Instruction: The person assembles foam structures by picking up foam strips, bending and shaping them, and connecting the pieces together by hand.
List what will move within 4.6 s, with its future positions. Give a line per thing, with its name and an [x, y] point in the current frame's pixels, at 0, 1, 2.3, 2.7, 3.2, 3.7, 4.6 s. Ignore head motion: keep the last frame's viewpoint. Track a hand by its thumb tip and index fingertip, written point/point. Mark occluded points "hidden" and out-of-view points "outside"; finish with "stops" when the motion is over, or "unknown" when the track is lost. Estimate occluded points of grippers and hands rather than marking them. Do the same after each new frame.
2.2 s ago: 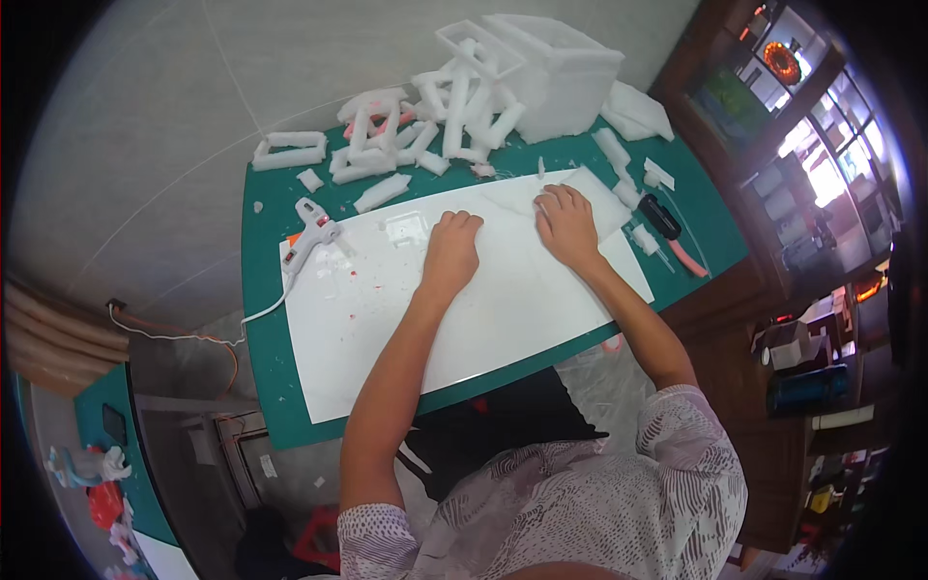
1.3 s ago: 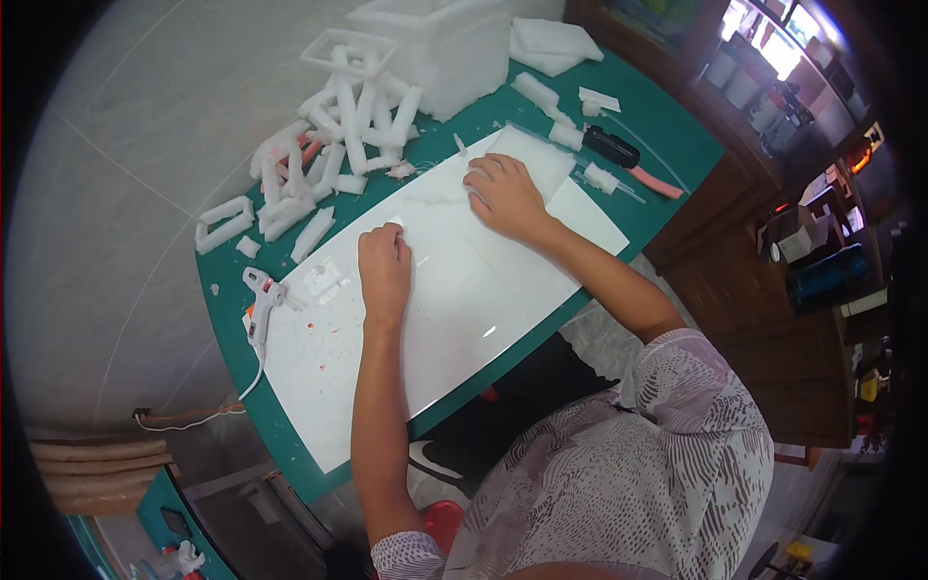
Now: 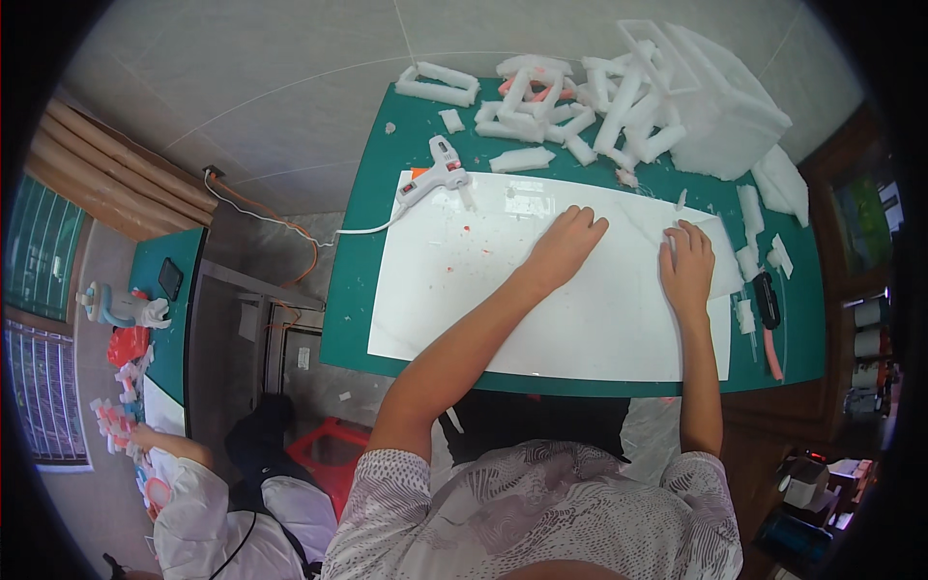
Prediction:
left hand: [583, 242]/[598, 229] [555, 254]/[569, 249] [522, 236]/[540, 230] [514, 238]/[536, 230] [512, 246]/[539, 233] [525, 244]/[542, 231] [540, 238]/[546, 224]
right hand: [670, 248]/[671, 233] [580, 186]/[576, 182] [576, 180]/[578, 168] [577, 180]/[577, 170] [575, 183]/[575, 175] stops

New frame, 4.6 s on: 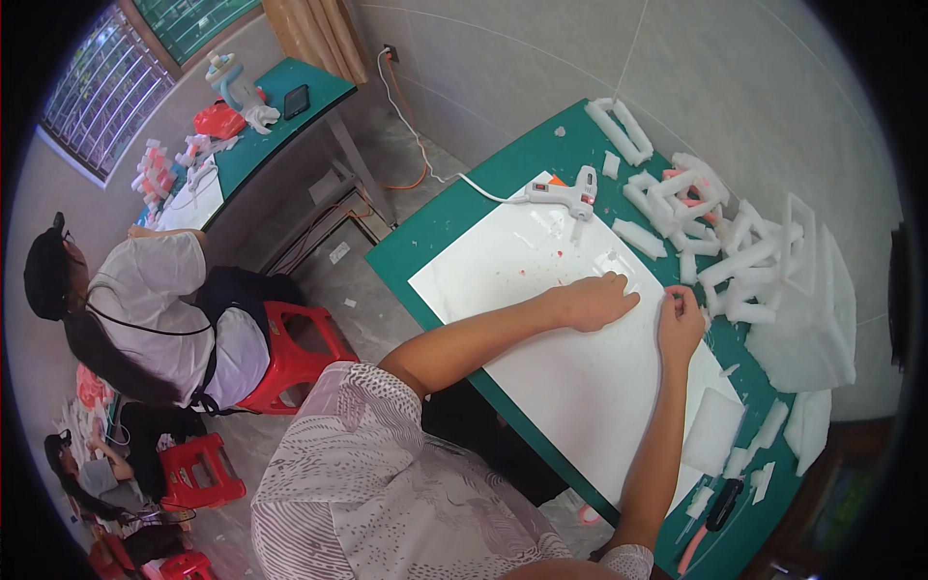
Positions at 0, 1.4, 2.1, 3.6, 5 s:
left hand: [608, 308]/[621, 302] [589, 309]/[612, 306] [612, 287]/[620, 286] [598, 275]/[617, 271] [604, 277]/[612, 279]
right hand: [671, 296]/[670, 292] [668, 297]/[669, 293] [669, 297]/[669, 291] [666, 298]/[665, 293] [699, 316]/[711, 318]

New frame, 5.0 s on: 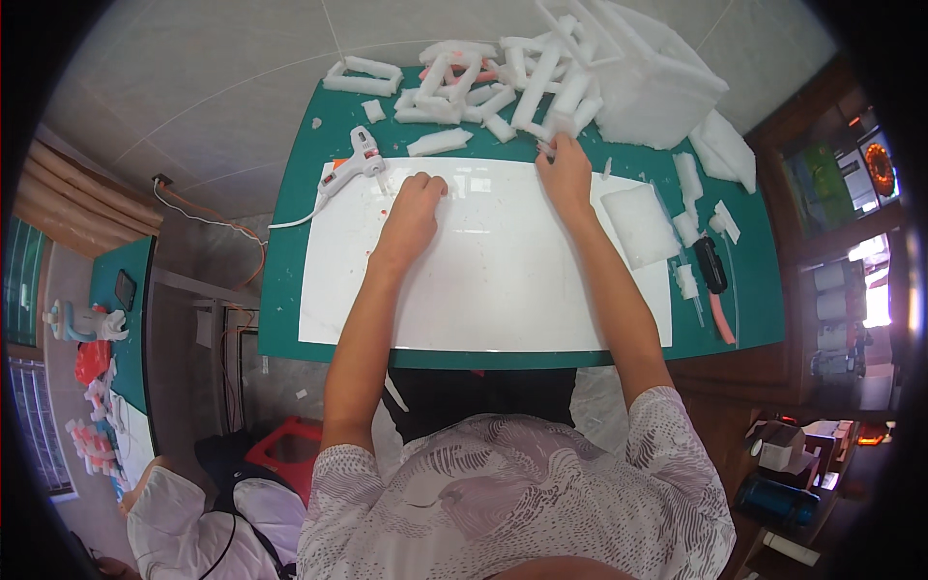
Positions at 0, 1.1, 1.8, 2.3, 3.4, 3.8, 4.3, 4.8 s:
small pink-white foam scrap: [547, 148] [494, 205] [496, 208] [494, 205] [478, 167] [491, 145] [504, 149] [504, 149]
left hand: [434, 198]/[443, 193] [489, 201]/[487, 186] [477, 208]/[485, 199] [486, 211]/[488, 193] [468, 178]/[462, 160] [478, 152]/[473, 136] [472, 137]/[473, 121] [351, 88]/[356, 73]
right hand: [543, 153]/[554, 146] [503, 225]/[503, 205] [501, 220]/[504, 202] [498, 218]/[502, 207] [529, 187]/[530, 181] [530, 187]/[529, 182] [528, 190]/[525, 184] [523, 189]/[523, 184]

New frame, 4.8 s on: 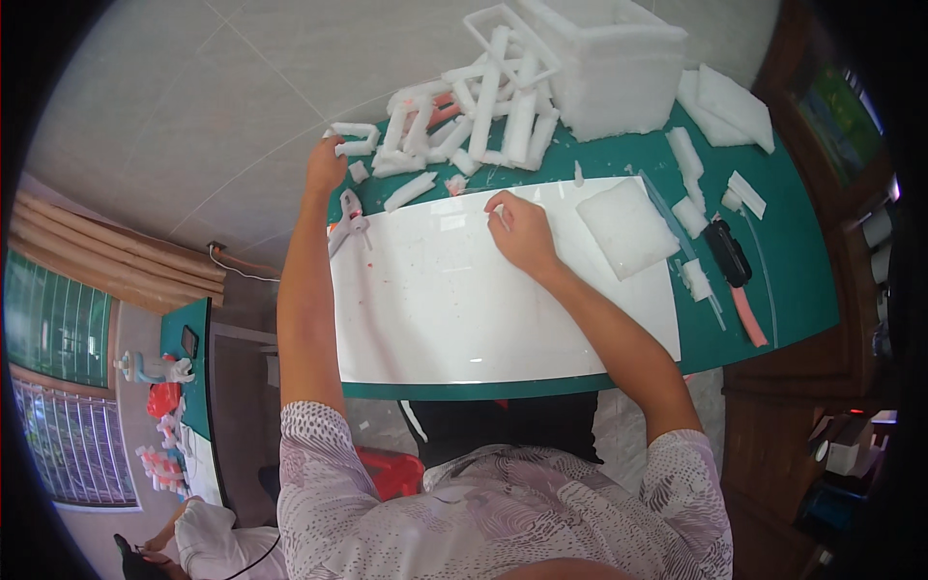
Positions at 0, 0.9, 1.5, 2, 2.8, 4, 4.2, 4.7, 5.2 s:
narrow frame of thick white foam strips: [352, 138] [330, 126] [443, 222] [422, 249] [432, 256] [480, 234] [467, 243] [479, 254] [473, 292]
left hand: [343, 152]/[344, 137] [353, 147]/[353, 138] [499, 259]/[495, 249] [473, 266]/[483, 238] [461, 282]/[466, 272] [529, 268]/[530, 238] [523, 275]/[521, 248] [526, 281]/[529, 249] [526, 322]/[536, 299]
right hand: [495, 216]/[495, 212] [496, 218]/[499, 220] [500, 213]/[499, 207] [479, 256]/[476, 239] [503, 245]/[495, 235] [562, 170]/[572, 194] [553, 166]/[566, 194] [555, 163]/[571, 193] [671, 129]/[671, 151]

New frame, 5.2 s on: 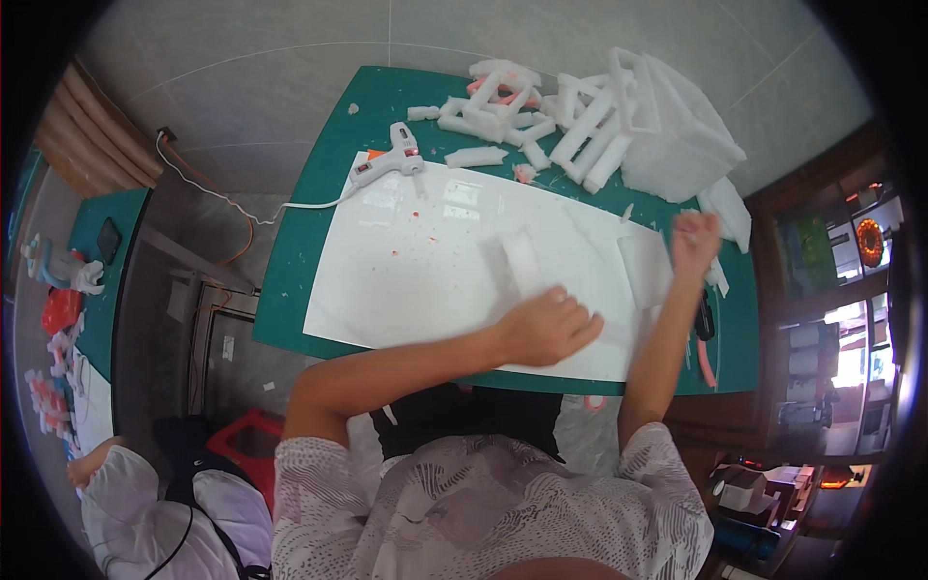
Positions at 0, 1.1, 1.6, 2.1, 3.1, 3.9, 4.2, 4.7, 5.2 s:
narrow frame of thick white foam strips: [529, 283] [532, 284] [531, 286] [540, 285] [527, 275] [501, 276] [498, 284] [497, 261] [471, 234]
short white foam piece: hidden hidden hidden hidden [603, 244] [568, 258] [565, 260] [606, 234] [572, 238]
left hand: [574, 324]/[591, 307] [547, 326]/[568, 328] [532, 303]/[566, 283] [537, 246]/[550, 216] [561, 292]/[572, 249] [547, 280]/[547, 236] [545, 279]/[549, 239] [537, 267]/[552, 226] [521, 218]/[507, 184]
right hand: [707, 217]/[701, 231] [556, 266]/[546, 211] [560, 249]/[555, 227] [567, 251]/[571, 247] [605, 232]/[585, 243] [557, 264]/[554, 246] [554, 267]/[553, 254] [601, 226]/[593, 226] [564, 239]/[570, 211]

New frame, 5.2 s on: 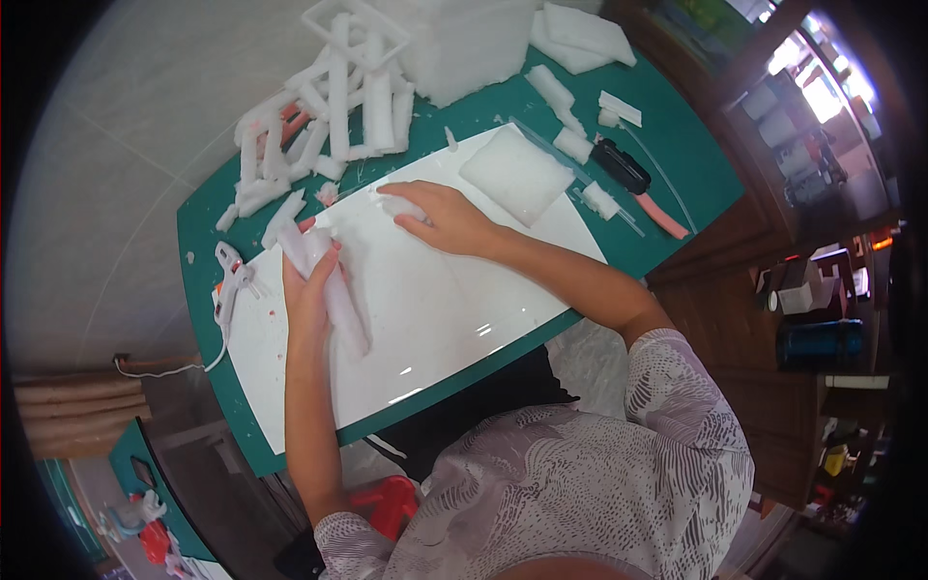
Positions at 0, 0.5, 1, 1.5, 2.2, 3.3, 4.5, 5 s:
narrow frame of thick white foam strips: [326, 283] [338, 259] [366, 254] [310, 240] [303, 213] [214, 217] stops
wide frame of thin white foam strips: [355, 29] [355, 29] [355, 29] [355, 29] [355, 29] [355, 29] [289, 65] [343, 193]
short white foam piece: [394, 206] [443, 127] [413, 145] [311, 199] stops
short white foam piece: [410, 212] [465, 129] [424, 138] [336, 175] [364, 258] [351, 268] [357, 224] hidden
left hand: [338, 246]/[316, 220] [350, 244]/[322, 213] [383, 245]/[346, 204] [303, 217]/[256, 217] [336, 235]/[322, 217] [233, 164]/[232, 152] [306, 144]/[292, 117] [350, 254]/[345, 233]
right hand: [404, 219]/[388, 189] [450, 142]/[448, 110] [431, 154]/[405, 122] [329, 199]/[321, 153] [351, 274]/[338, 239] [337, 279]/[346, 276] [350, 228]/[353, 229] [387, 201]/[376, 204]

